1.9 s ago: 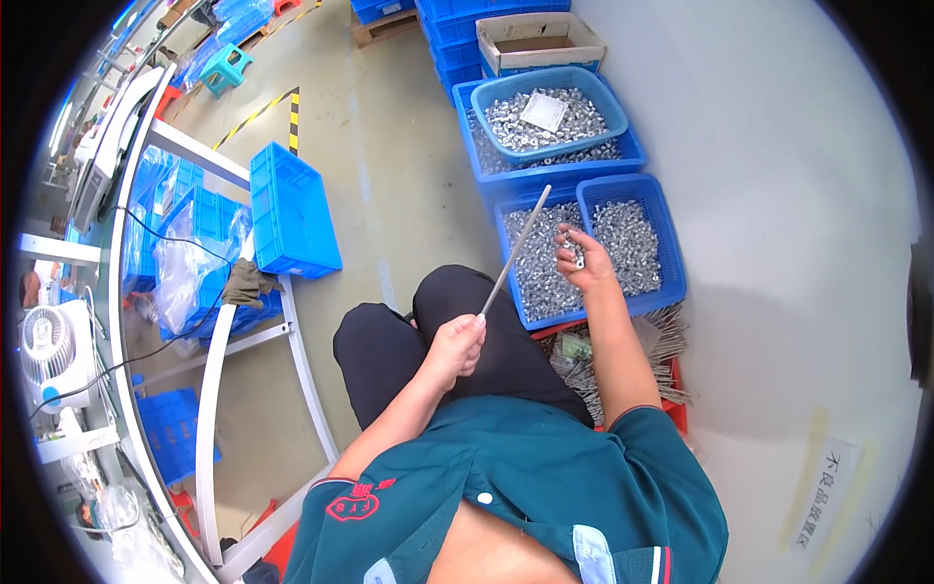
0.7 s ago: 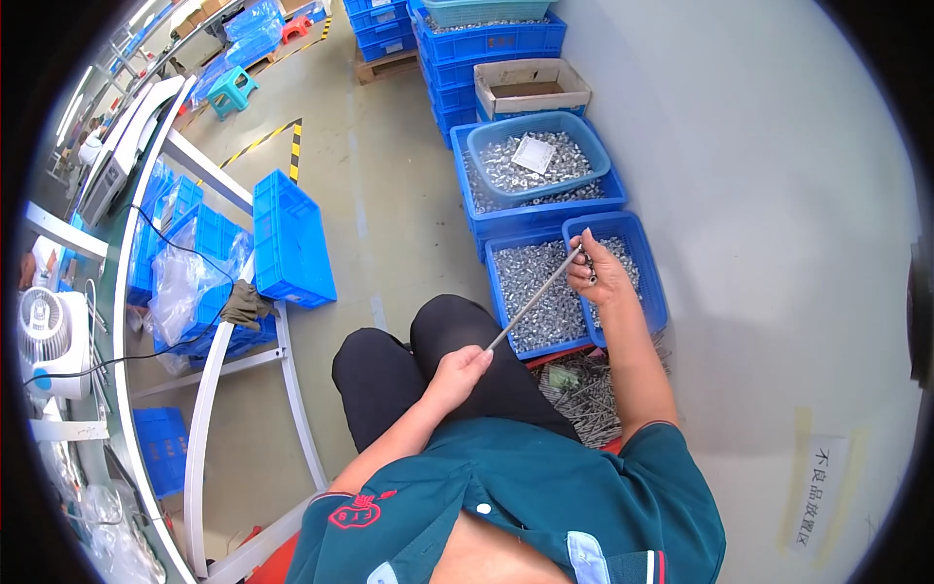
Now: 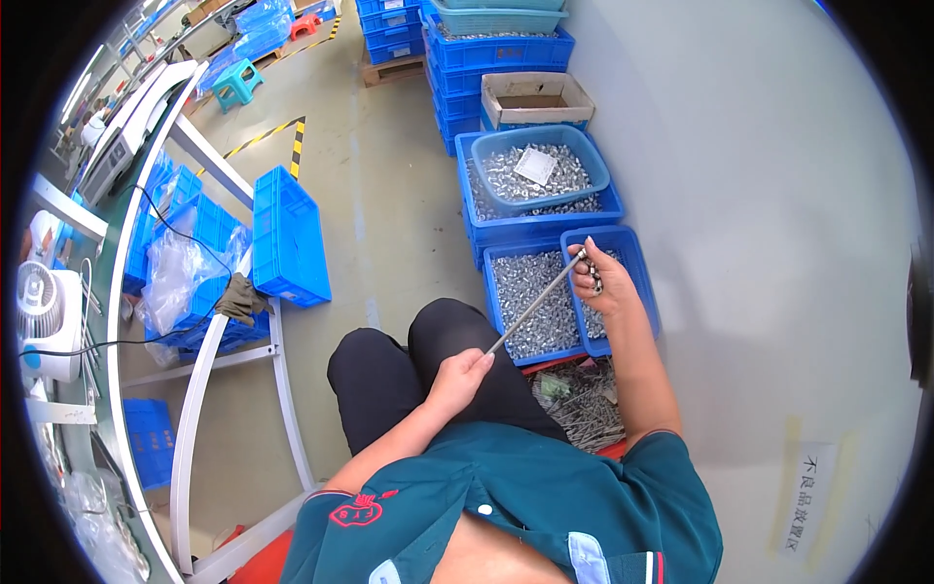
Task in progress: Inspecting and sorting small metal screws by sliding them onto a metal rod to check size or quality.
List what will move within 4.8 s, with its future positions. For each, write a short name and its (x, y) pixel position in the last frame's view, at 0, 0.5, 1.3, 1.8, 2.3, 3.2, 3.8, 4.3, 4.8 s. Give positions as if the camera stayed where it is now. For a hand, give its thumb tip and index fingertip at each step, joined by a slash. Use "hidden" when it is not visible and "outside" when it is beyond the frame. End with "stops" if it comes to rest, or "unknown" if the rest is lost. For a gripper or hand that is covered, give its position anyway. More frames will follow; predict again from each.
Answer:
thin metal rod: (534, 304) (535, 305) (534, 305) (535, 309) (535, 306) (538, 290) (534, 309) (535, 308) (553, 302)
handful of small metal nuts: (594, 274) (591, 275) (586, 273) (589, 278) (591, 280) (569, 314) (589, 287) (595, 281) (608, 276)
right hand: (592, 240)/(576, 251) (588, 236)/(573, 254) (588, 237)/(565, 249) (590, 243)/(571, 249) (589, 250)/(573, 248) (565, 291)/(548, 292) (594, 257)/(579, 262) (586, 250)/(575, 252) (602, 246)/(590, 250)

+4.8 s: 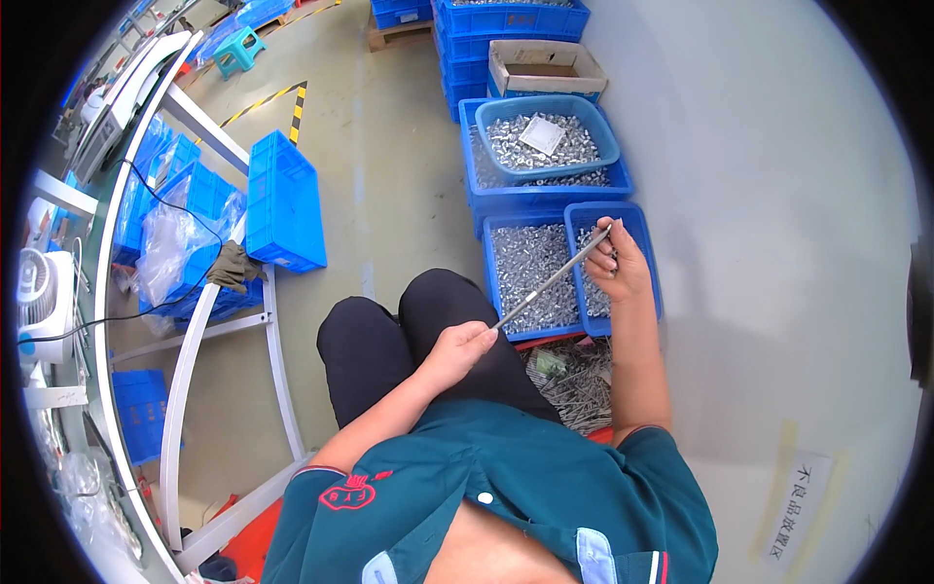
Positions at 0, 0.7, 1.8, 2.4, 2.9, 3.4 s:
thin metal rod: (552, 279) (537, 253) (535, 285) stops
handful of small metal nuts: (611, 255) (561, 291) (590, 269) (598, 264) (609, 263) (594, 273)
left hand: (491, 333)/(484, 350) (491, 309)/(483, 331) (483, 336)/(474, 350) stops
right hand: (607, 223)/(594, 226) (560, 268)/(544, 269) (573, 243)/(571, 246) (598, 241)/(587, 240) (607, 237)/(597, 237) (590, 247)/(568, 247)

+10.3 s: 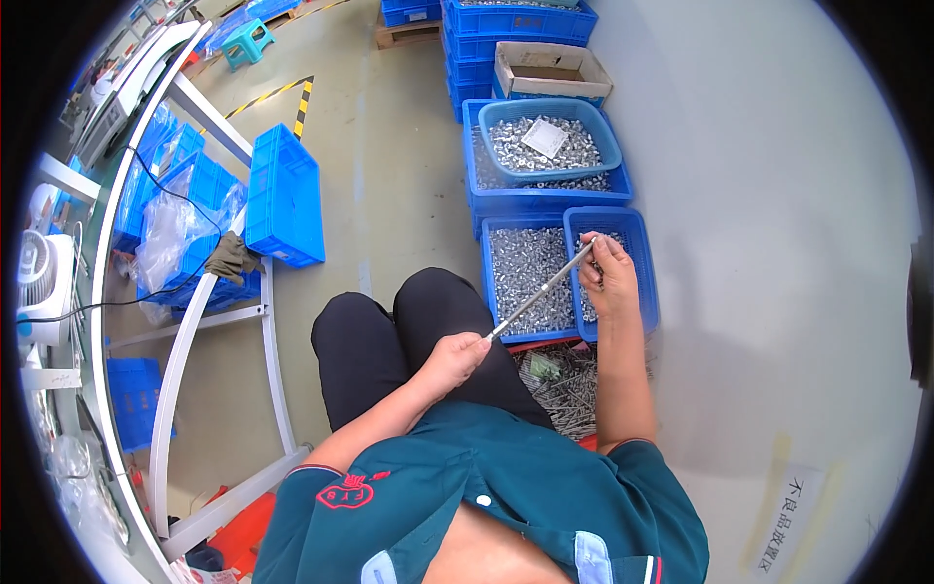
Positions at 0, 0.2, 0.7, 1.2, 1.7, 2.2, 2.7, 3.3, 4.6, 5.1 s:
thin metal rod: (540, 292) (537, 289) (536, 258) (531, 268) (531, 291) (526, 278) (523, 278) (531, 292) hidden (524, 281)
handful of small metal nuts: (597, 266) (588, 271) (533, 301) (547, 296) (588, 261) (551, 291) (560, 295) (588, 269) (554, 305) (572, 290)
left hand: (487, 341)/(474, 361) (487, 338)/(478, 358) (495, 306)/(482, 333) (483, 317)/(472, 341) (473, 338)/(461, 359) (476, 328)/(465, 350) (474, 329)/(462, 353) (477, 337)/(461, 357) unknown
right hand: (600, 238)/(586, 238) (589, 241)/(578, 244) (520, 279)/(508, 282) (548, 272)/(535, 273) (597, 237)/(583, 242) (540, 265)/(530, 265) (560, 274)/(547, 271) (594, 241)/(586, 244) (553, 284)/(541, 284) (573, 268)/(563, 265)

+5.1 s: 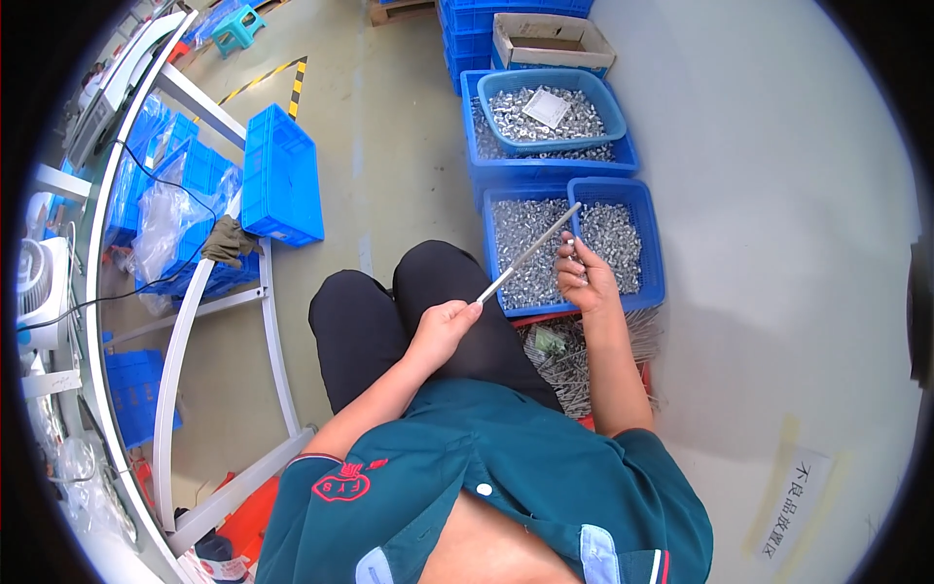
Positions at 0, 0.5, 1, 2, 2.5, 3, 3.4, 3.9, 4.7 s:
thin metal rod: (528, 254) (536, 266) (534, 264) (532, 261) (539, 272) (536, 266) (532, 257) (527, 254) (535, 270)
handful of small metal nuts: (578, 263) (596, 241) (602, 248) (592, 252) (606, 252) (601, 246) (571, 261) (564, 273) (603, 249)
right hand: (579, 240)/(568, 237) (608, 217)/(594, 215) (596, 216)/(583, 218) (601, 232)/(589, 237) (604, 216)/(595, 226) (607, 210)/(590, 216) (557, 235)/(554, 236) (563, 254)/(550, 249) (593, 221)/(586, 225)

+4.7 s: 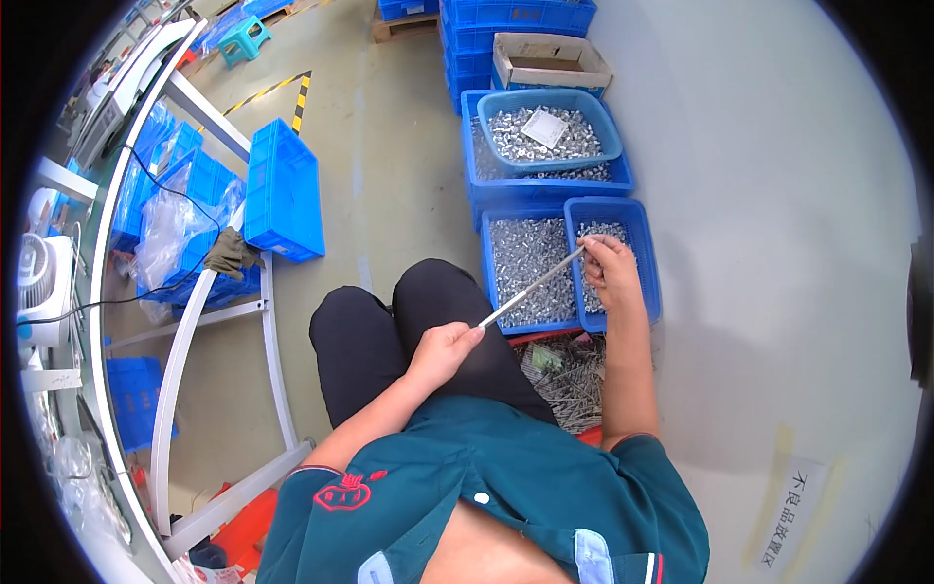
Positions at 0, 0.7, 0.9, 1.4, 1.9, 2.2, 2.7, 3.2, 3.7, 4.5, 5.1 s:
handful of small metal nuts: (598, 267) (584, 273) (591, 261) (597, 265) (598, 268) (546, 301) (559, 295) (578, 278) (590, 270) (598, 269) (570, 290)
right hand: (588, 240)/(581, 243) (591, 250)/(577, 254) (601, 241)/(587, 243) (598, 238)/(588, 239) (590, 237)/(590, 241) (532, 279)/(520, 276) (563, 276)/(552, 277) (583, 258)/(573, 259) (599, 246)/(589, 247) (594, 237)/(589, 240) (566, 276)/(558, 265)

